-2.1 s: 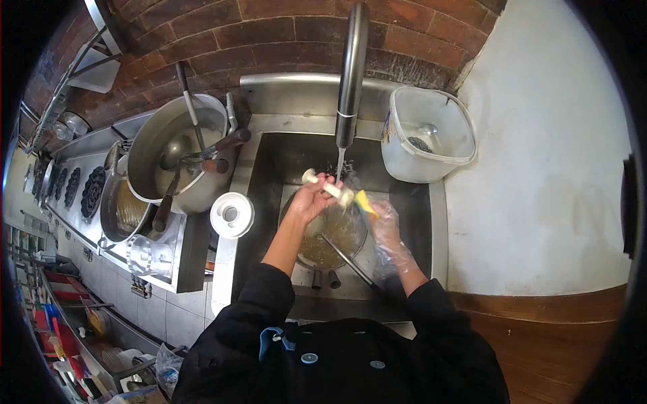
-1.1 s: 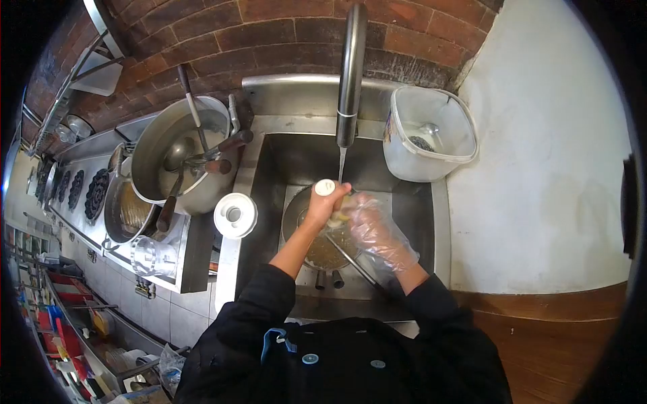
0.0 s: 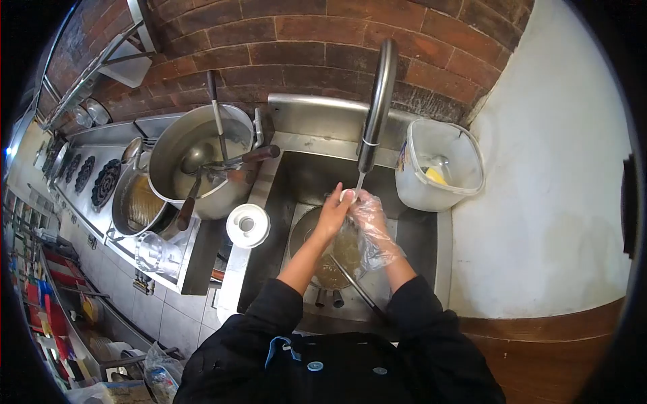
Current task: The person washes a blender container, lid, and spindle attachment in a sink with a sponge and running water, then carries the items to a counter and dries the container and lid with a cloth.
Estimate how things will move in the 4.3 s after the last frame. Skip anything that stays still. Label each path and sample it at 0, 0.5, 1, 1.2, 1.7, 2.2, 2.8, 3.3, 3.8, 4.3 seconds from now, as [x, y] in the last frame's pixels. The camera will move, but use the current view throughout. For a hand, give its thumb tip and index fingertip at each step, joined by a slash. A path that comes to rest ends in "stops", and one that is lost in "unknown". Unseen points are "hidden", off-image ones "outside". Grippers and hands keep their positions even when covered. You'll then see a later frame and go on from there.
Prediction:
cream blade spindle: [348, 197] [343, 207] [348, 214] [345, 210] [363, 198] [367, 199] [337, 271] [332, 276] [292, 282] outside
left hand: [349, 196]/[341, 186] [344, 199]/[351, 205] [352, 222]/[350, 213] [355, 216]/[353, 212] [365, 182]/[373, 182] [364, 193]/[358, 200] [342, 274]/[339, 271] [356, 302]/[349, 288] [321, 307]/[315, 304] outside
right hand: [345, 202]/[346, 197] [366, 219]/[364, 217] [368, 193]/[369, 190] [354, 181]/[349, 183] [353, 192]/[352, 188] [369, 145]/[368, 145] [374, 269]/[374, 261] [376, 277]/[378, 257] [326, 254]/[336, 231] outside

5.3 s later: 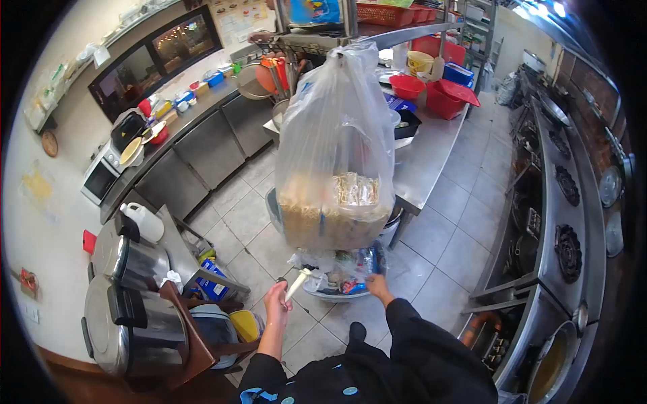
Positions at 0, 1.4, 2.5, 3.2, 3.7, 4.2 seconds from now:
cream blade spindle: [296, 285] [462, 398] outside hidden hidden outside
left hand: [286, 285]/[286, 284] outside outside unknown

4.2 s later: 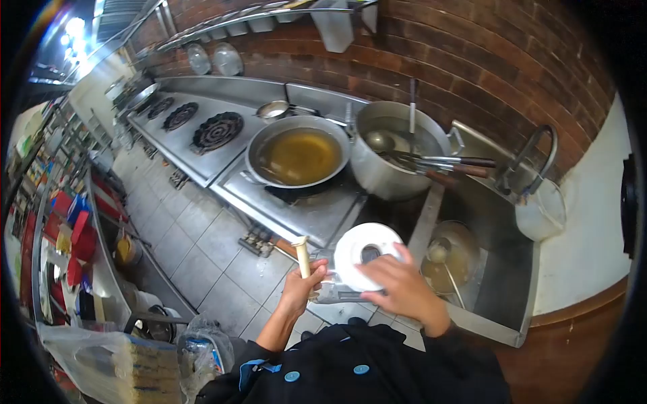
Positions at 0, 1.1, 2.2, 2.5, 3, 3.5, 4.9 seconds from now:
cream blade spindle: [303, 259] [188, 262] [178, 324] outside outside hidden hidden
round white blender lid: [369, 256] [214, 250] [193, 299] [194, 398] outside hidden hidden
clear plastic blender container: [339, 278] [237, 244] [217, 303] [216, 395] outside hidden hidden
left hand: [323, 270]/[325, 264] [203, 255]/[204, 258] [187, 308]/[192, 311] outside outside unknown
right hand: [368, 297]/[362, 267] [297, 124]/[295, 143] [212, 142]/[217, 161] [63, 302]/[98, 331] unknown

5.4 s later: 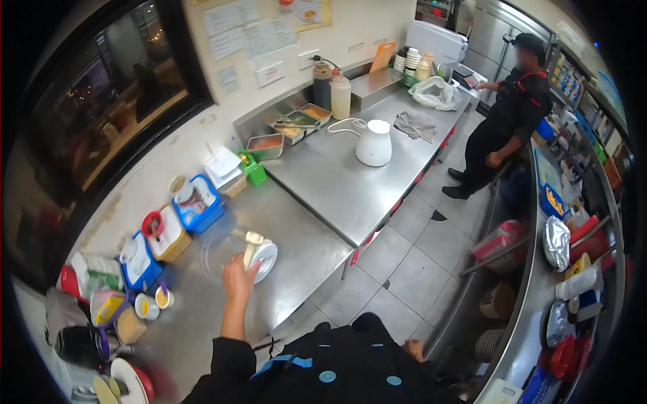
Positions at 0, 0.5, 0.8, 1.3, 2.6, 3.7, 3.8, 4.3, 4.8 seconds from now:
cream blade spindle: [250, 251] [268, 235] [291, 215] [335, 203] [183, 328] [177, 332] stops
round white blender lid: [262, 260] [279, 237] [302, 209] [337, 222] [208, 291] stops
clear plastic blender container: [224, 255] [242, 242] stops
large grey drying cloth: [61, 313] [61, 313] [61, 313] [61, 313] [61, 313] hidden hidden [133, 322] [248, 329]
small crumpled grey rag: [416, 125] [416, 125] [407, 123] [405, 130] hidden hidden hidden hidden [406, 135]
left hand: [259, 265]/[247, 260] [281, 239]/[270, 233] [312, 205]/[300, 199] [340, 203]/[330, 197] [185, 332]/[180, 330] unknown
right hand: [405, 340]/[405, 341] [424, 136]/[424, 123] [415, 127]/[411, 120] [417, 136]/[412, 124] [222, 299]/[213, 296] [178, 332]/[174, 326] [167, 331]/[164, 324] [101, 324]/[103, 306] [236, 332]/[247, 338]

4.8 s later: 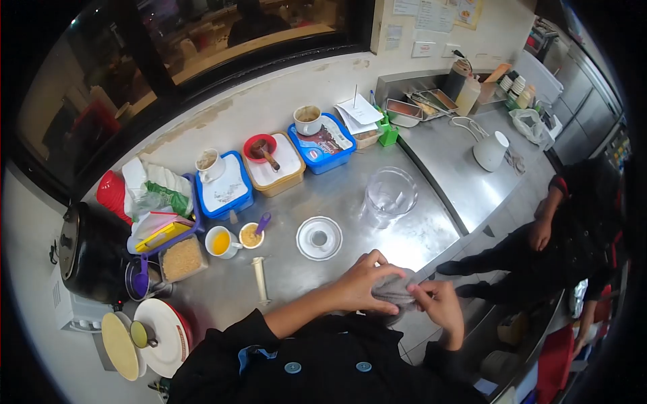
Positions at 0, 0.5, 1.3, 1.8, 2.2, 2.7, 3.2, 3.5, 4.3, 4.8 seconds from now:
clear plastic blender container: [388, 197] [388, 197] [393, 203] [411, 183] [404, 215] [425, 186] [438, 184] [463, 187] [397, 206] [364, 215]
large grey drying cloth: [396, 291] [390, 252] [388, 196] [404, 181] [395, 217] [434, 232] [431, 238] [411, 198] [408, 250] [376, 237]
left hand: [396, 298]/[398, 274] [394, 234]/[388, 238] [361, 182]/[360, 178] [372, 165]/[379, 158] [359, 199]/[385, 196] [434, 231]/[392, 181] [446, 260]/[407, 190] [442, 279]/[461, 204] [408, 240]/[357, 192] [326, 215]/[318, 204]
right hand: [410, 294]/[416, 301] [437, 271]/[435, 265] [424, 187]/[411, 179] [445, 165]/[426, 160] [446, 206]/[429, 170] [455, 202]/[435, 191] [451, 200]/[454, 167] [451, 179]/[452, 143] [416, 229]/[414, 198] [418, 213]/[407, 201]

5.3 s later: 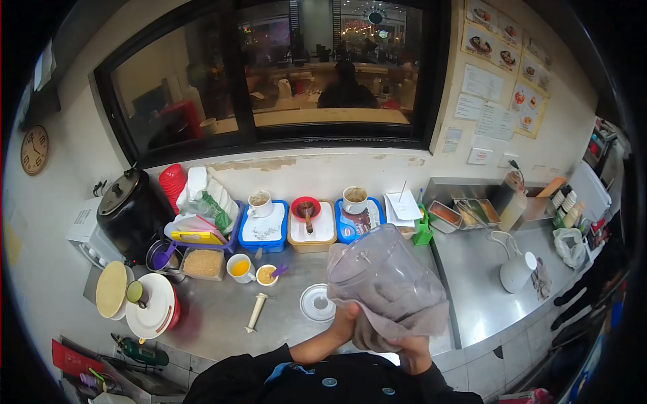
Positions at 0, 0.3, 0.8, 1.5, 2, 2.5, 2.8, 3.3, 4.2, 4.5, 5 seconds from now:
clear plastic blender container: [384, 278] [397, 259] [431, 253] [387, 297] [399, 279] [393, 275] [371, 295] [361, 269] [329, 227] [333, 238] [357, 265]
large grey drying cloth: [392, 321] [397, 303] [351, 284] [373, 335] [347, 314] [375, 322] [371, 339] [373, 315] [373, 281] [391, 317] [331, 300]
left hand: [361, 309]/[367, 282] [373, 316]/[371, 270] [336, 291]/[328, 257] [350, 277]/[354, 261] [362, 301]/[358, 260] [365, 303]/[363, 270] [364, 300]/[355, 269] [337, 262]/[347, 249] [305, 233]/[306, 219] [307, 234]/[311, 220] [336, 254]/[339, 240]
right hand: [389, 335]/[394, 287] [433, 294]/[431, 271] [465, 305]/[472, 271] [394, 349]/[398, 324] [366, 322]/[372, 302] [399, 325]/[409, 307] [376, 333]/[380, 300] [376, 319]/[372, 292] [441, 305]/[423, 291] [453, 289]/[444, 270] [363, 298]/[369, 286]

